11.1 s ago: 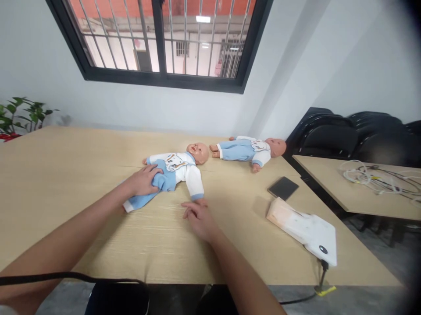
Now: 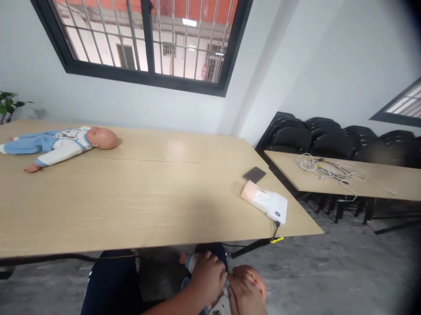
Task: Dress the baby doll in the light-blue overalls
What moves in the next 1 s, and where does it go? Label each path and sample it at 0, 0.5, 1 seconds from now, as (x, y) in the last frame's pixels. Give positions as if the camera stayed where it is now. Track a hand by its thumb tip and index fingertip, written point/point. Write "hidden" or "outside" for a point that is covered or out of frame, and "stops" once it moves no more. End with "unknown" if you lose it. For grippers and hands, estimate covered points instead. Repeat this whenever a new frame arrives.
light-blue overalls: (204, 306) (213, 307) (213, 310)
left hand: (225, 274)/(225, 274) (227, 280)/(221, 263) (223, 271)/(222, 269)
right hand: (232, 287)/(224, 275) (230, 275)/(221, 264) (232, 281)/(227, 281)

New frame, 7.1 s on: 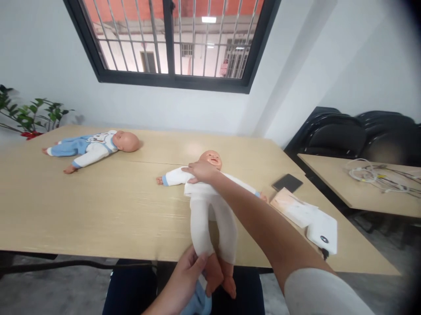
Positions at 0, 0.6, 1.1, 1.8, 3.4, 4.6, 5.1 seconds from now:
baby doll in white top: (210, 194) (205, 186) (207, 180) stops
light-blue overalls: (197, 302) (197, 302) (192, 306) (188, 299) (198, 236) (311, 301) (246, 297)
left hand: (209, 249)/(215, 251) (199, 254)/(205, 249) (189, 270)/(192, 275) (195, 238)/(198, 225) (163, 240)/(168, 239) (273, 258)/(260, 212) (196, 223)/(205, 215)
right hand: (189, 179)/(184, 169) (219, 209)/(217, 188) (229, 232)/(224, 215) (207, 265)/(202, 246) unknown

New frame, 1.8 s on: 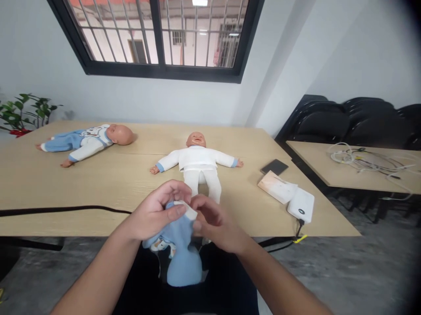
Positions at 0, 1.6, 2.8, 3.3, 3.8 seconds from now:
light-blue overalls: (179, 243) (192, 211) (254, 218) (217, 230) (227, 255)
left hand: (185, 205)/(188, 196) (161, 216)/(166, 216) (241, 208)/(235, 178) (183, 187)/(192, 185) (188, 201)/(180, 169)

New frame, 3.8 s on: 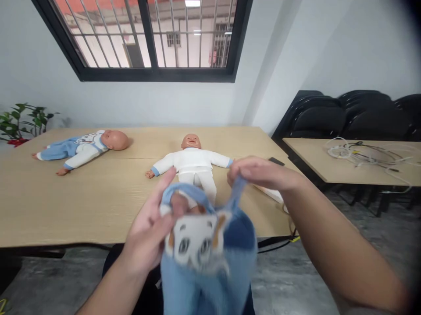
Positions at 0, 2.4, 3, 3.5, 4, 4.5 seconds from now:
light-blue overalls: (207, 262) (190, 235) (186, 235) (186, 238) (189, 230) (201, 223)
left hand: (172, 207)/(167, 174) (149, 226)/(163, 191) (149, 211)/(168, 182) (189, 193)/(174, 179) (179, 176)/(181, 173) (190, 209)/(189, 199)
right hand: (241, 173)/(238, 186) (183, 182)/(185, 183) (182, 187)/(188, 183) (191, 216)/(195, 215) (198, 185)/(200, 188) (213, 184)/(214, 190)

